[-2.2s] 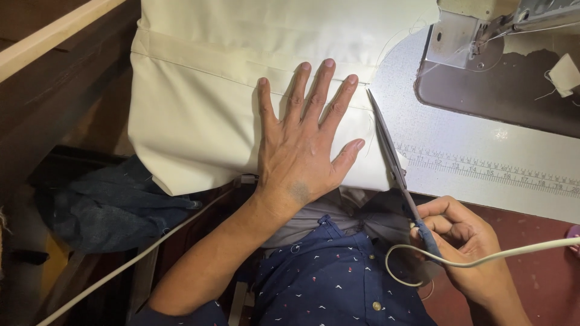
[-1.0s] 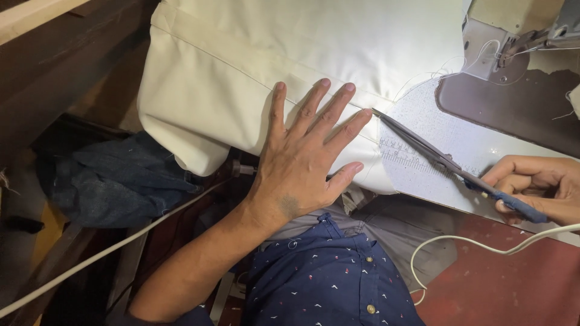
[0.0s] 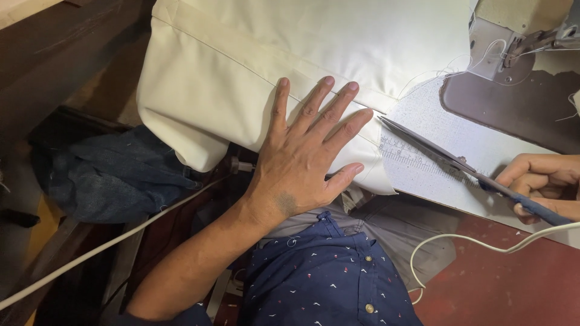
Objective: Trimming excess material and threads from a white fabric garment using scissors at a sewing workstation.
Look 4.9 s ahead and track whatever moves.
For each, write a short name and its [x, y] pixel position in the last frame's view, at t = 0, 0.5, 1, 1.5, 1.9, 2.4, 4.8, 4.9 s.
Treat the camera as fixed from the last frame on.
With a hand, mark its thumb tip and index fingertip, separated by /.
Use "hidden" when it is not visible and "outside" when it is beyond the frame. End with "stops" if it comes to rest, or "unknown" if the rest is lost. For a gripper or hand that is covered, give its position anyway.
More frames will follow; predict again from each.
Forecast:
large scissors with dark wrapped handles: [464, 168] [456, 171] [455, 170] [472, 204] [469, 213] [483, 163] hidden hidden
white fabric garment: [283, 71] [282, 72] [281, 72] [288, 68] [292, 61] [319, 53] [364, 58] [359, 56]
left hand: [362, 165]/[369, 112] [362, 168]/[366, 114] [361, 167]/[366, 114] [417, 109]/[401, 89] [417, 83]/[423, 86] [447, 63]/[449, 44] [381, 88]/[353, 21] [415, 104]/[390, 32]
right hand: [516, 209]/[495, 194] [505, 208]/[485, 200] [500, 209]/[486, 198] [509, 246]/[496, 237] [508, 260]/[492, 247] [499, 226]/[502, 195] [492, 170]/[481, 153] [454, 141]/[449, 116]

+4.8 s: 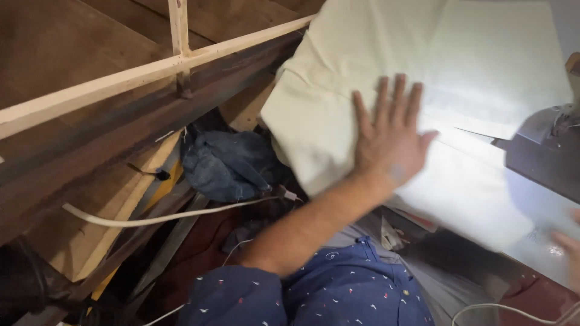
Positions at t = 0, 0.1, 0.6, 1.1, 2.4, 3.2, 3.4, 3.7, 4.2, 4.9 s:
white fabric garment: [426, 113] [422, 112] [414, 110] [415, 114] [418, 113] [413, 116] [412, 117] [411, 112] [411, 111] [424, 99]
left hand: [436, 136]/[421, 88] [463, 153]/[448, 98] [341, 131]/[321, 91] [334, 138]/[327, 97] [337, 124]/[335, 99] [377, 146]/[389, 107] [387, 133]/[390, 110] [381, 120]/[386, 123] [391, 122]/[392, 81] [406, 90]/[378, 49]
right hand: [537, 234]/[527, 217] [498, 195]/[494, 173] [451, 109]/[476, 85] [451, 156]/[457, 134] [469, 164]/[477, 166] [460, 156]/[453, 130] [458, 146]/[465, 121] [469, 139]/[478, 142] [432, 152]/[435, 110] [453, 76]/[469, 31]

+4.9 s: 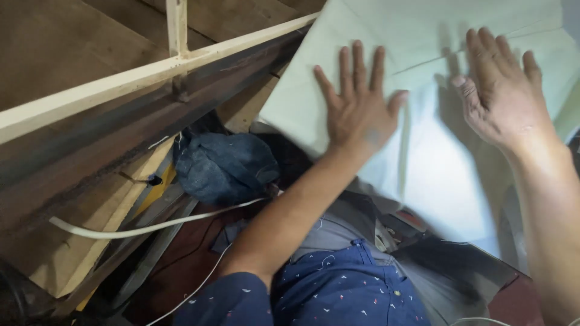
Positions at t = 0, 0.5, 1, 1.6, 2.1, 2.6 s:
white fabric garment: [426, 100] [425, 101] [413, 94] [404, 96] [433, 92] [414, 92]
left hand: [409, 91]/[380, 46] [398, 119]/[368, 64] [348, 137]/[325, 90] [288, 140]/[278, 131] [364, 52]/[380, 29] [405, 42]/[405, 40]
right hand: [457, 77]/[475, 30] [461, 80]/[469, 40] [427, 96]/[432, 65] [431, 103]/[446, 74] [419, 158]/[447, 114] [572, 223]/outside

